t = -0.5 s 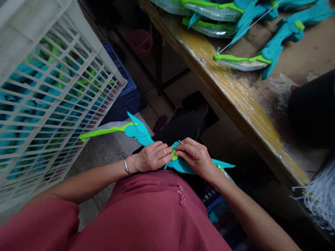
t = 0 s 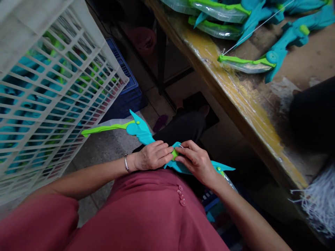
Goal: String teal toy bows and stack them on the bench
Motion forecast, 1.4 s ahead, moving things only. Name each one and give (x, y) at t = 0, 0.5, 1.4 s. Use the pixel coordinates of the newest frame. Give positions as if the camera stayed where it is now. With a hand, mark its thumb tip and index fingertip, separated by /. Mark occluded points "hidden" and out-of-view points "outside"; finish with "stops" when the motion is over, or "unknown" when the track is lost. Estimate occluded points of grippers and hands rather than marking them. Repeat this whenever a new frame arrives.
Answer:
right hand: (177, 157)/(174, 150) (175, 153)/(175, 154) (179, 149)/(181, 149)

